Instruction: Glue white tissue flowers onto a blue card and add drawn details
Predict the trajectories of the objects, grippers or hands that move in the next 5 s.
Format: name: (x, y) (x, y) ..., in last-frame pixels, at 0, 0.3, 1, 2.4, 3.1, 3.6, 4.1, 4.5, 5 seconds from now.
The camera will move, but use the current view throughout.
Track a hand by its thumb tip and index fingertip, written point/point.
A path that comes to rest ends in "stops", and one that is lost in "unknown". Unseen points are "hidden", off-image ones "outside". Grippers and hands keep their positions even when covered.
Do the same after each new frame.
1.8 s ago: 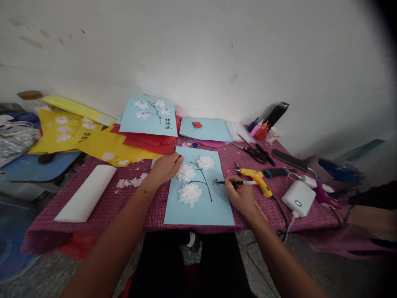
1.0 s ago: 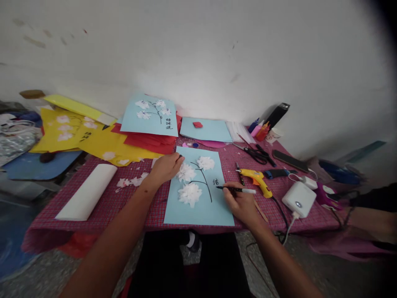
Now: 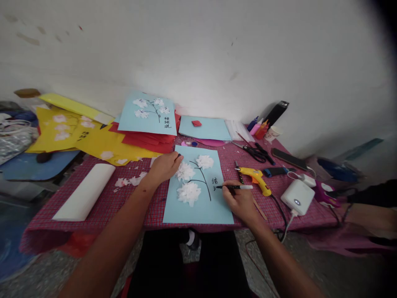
black brush pen with white end: (234, 187) (234, 185) (236, 187) (238, 197) (240, 197) (249, 198) (263, 213) (263, 240) (250, 257)
black pen cap: (179, 155) (179, 155) (179, 155) (179, 155) (179, 156) (179, 156) (195, 187) (210, 236) (220, 262)
left hand: (182, 158)/(177, 162) (182, 158)/(177, 162) (182, 158)/(177, 162) (182, 158)/(177, 162) (182, 158)/(177, 162) (182, 158)/(177, 163) (200, 192)/(198, 191) (211, 241)/(207, 239) (220, 267)/(211, 269)
right hand: (225, 187)/(222, 186) (226, 186)/(223, 185) (227, 188)/(223, 189) (228, 199)/(225, 197) (230, 197)/(226, 198) (236, 197)/(233, 198) (247, 209)/(244, 204) (241, 237)/(235, 232) (232, 259)/(226, 254)

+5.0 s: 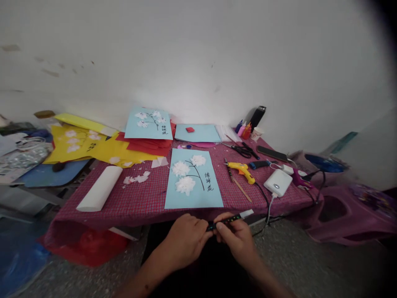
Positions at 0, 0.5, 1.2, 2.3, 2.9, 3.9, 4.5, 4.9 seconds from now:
blue card with three large white tissue flowers: (193, 176) (193, 176) (193, 177) (194, 180) (197, 223) (193, 222) (202, 211) (210, 204)
black brush pen with white end: (231, 219) (231, 237) (227, 189) stops
black pen cap: (210, 228) (211, 247) (222, 177) stops
left hand: (211, 233)/(204, 237) (210, 256)/(208, 260) (173, 211)/(177, 202) (170, 212)/(177, 210) (149, 276)/(158, 268) unknown
right hand: (218, 223)/(215, 223) (220, 241)/(215, 240) (234, 192)/(220, 186) (221, 225)/(211, 232) (221, 206)/(213, 214) (222, 218)/(219, 221) (232, 212)/(226, 216) (239, 210)/(233, 213)

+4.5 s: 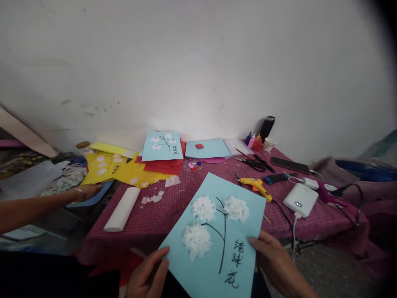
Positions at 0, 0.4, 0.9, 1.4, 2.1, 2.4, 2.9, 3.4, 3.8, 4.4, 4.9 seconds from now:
blue card with three large white tissue flowers: (216, 233) (223, 225) (245, 205) (233, 189) (197, 179) (198, 179) (199, 186) (201, 201) stops
black brush pen with white end: (239, 211) (239, 211) (239, 211) (239, 211) (239, 211) (239, 211) (239, 211) (239, 211) (239, 211) (242, 206) (240, 194)
black pen cap: (235, 195) (235, 195) (235, 195) (235, 195) (235, 195) (235, 195) (235, 195) (235, 195) (235, 195) (237, 192) (226, 196)
left hand: (167, 261)/(169, 250) (174, 249)/(175, 241) (190, 210)/(192, 199) (192, 200)/(197, 202) (165, 195)/(171, 195) (165, 196)/(171, 195) (170, 210)/(175, 211) (176, 229)/(180, 228) (180, 227)/(182, 224) (175, 237)/(174, 229) (182, 243)/(183, 234)

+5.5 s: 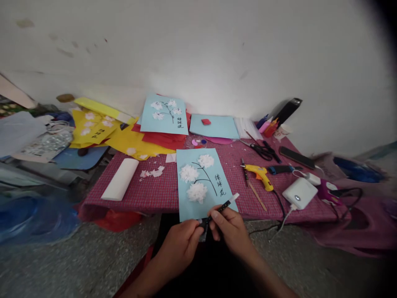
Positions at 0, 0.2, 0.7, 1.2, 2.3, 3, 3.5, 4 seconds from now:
black brush pen with white end: (223, 207) (222, 206) (254, 185) (225, 167) (220, 170) (220, 170) (219, 164) (204, 155)
black pen cap: (205, 220) (204, 220) (184, 213) (178, 183) (181, 186) stops
left hand: (201, 229)/(201, 239) (202, 227)/(200, 238) (184, 218)/(184, 224) (178, 187)/(181, 183) (180, 189)/(183, 185) stops
right hand: (213, 211)/(210, 217) (211, 210)/(208, 216) (250, 183)/(245, 187) (220, 171)/(218, 169) (216, 174)/(212, 174) (215, 174)/(212, 174) (215, 169)/(212, 168) (203, 159)/(201, 160)

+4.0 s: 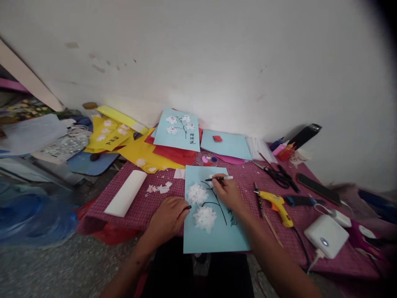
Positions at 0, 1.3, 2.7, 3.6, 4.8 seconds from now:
black brush pen with white end: (219, 179) (217, 181) (218, 181) (220, 182) (234, 179)
right hand: (214, 180)/(212, 180) (213, 182)/(212, 181) (215, 182)/(213, 181) (216, 183)/(215, 182) (229, 178)/(227, 176)

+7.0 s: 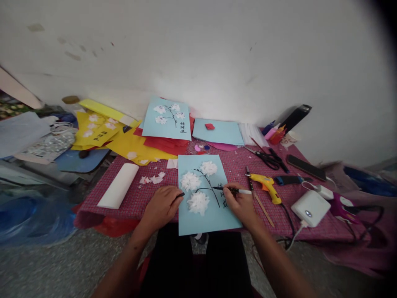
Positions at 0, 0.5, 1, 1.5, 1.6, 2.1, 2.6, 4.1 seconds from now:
black brush pen with white end: (233, 190) (228, 186) (224, 180) (222, 180) (222, 180) (222, 180) (229, 181) (236, 199)
right hand: (226, 190)/(225, 189) (221, 186)/(219, 184) (219, 181)/(217, 180) (217, 181)/(215, 179) (217, 181)/(215, 179) (217, 180)/(215, 179) (225, 181)/(223, 180) (229, 198)/(226, 197)

